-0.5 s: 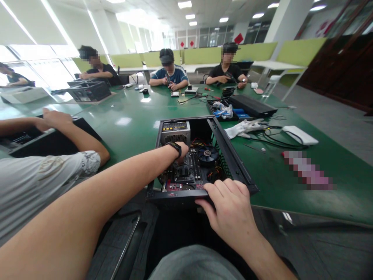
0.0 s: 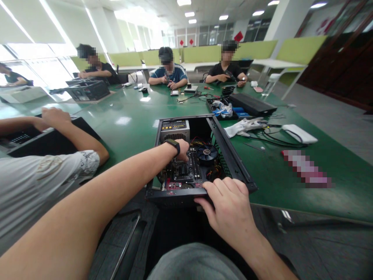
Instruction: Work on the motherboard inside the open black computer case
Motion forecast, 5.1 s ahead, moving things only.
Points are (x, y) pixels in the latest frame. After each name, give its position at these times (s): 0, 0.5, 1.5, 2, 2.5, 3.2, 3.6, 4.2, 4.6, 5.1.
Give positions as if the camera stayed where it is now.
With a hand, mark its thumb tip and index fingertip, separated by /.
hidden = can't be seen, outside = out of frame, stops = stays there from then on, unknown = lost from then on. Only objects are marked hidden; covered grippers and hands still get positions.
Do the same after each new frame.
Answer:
open black computer case: (197, 161) (197, 161) (197, 160) (197, 161) (197, 161) (189, 125) (182, 111) (193, 144) (196, 158) (197, 158)
left hand: (187, 162)/(183, 154) (193, 151)/(187, 151) unknown
right hand: (200, 196)/(205, 191) (200, 196)/(204, 190) (200, 196)/(204, 190) (200, 196)/(204, 190) (201, 196)/(205, 190) (190, 135)/(196, 129) unknown

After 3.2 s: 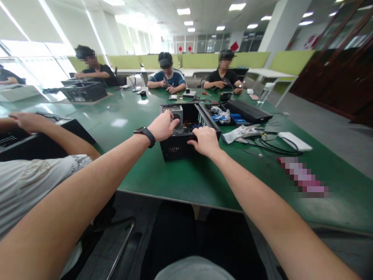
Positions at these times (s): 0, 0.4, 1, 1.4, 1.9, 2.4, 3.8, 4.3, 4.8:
open black computer case: (189, 131) (181, 116) (192, 151) (196, 167) (197, 167) (196, 167) (191, 172) stops
left hand: (178, 120)/(175, 120) (169, 122)/(167, 121) (186, 149)/(184, 142) (181, 170)/(180, 161) (179, 171)/(181, 161) (178, 168)/(180, 162) (187, 164)/(182, 160) stops

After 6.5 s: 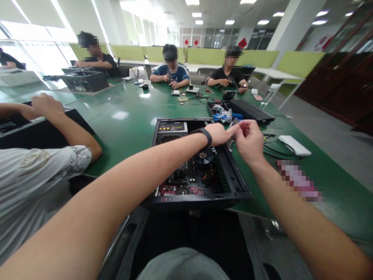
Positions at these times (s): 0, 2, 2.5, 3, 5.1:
grey work glove with blue palm: (235, 129) (245, 140) (248, 136) (251, 136) (251, 131)
left hand: (242, 127)/(223, 142) (258, 164)/(251, 165) (264, 168)/(256, 170) (265, 170)/(257, 172) (264, 148)/(257, 148)

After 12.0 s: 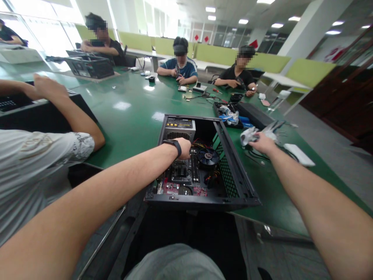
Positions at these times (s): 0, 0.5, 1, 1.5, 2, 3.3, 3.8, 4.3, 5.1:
open black computer case: (200, 163) (200, 162) (201, 165) (201, 165) (200, 166) (198, 124) (204, 165) (205, 176) (205, 176)
grey work glove with blue palm: (262, 134) (254, 140) stops
left hand: (190, 157)/(185, 153) (176, 161)/(180, 156) (179, 164)/(183, 156) (177, 163)/(183, 156) (180, 166)/(183, 157) (186, 119)/(181, 115) (192, 162)/(191, 151) (183, 171)/(186, 162) (180, 173)/(186, 162)
right hand: (255, 131)/(259, 130) (244, 161)/(242, 153) (201, 207)/(209, 192) (200, 207)/(209, 195) (201, 204)/(208, 195) (197, 135)/(202, 130) (207, 203)/(209, 193) (209, 227)/(211, 215) (209, 228)/(212, 216)

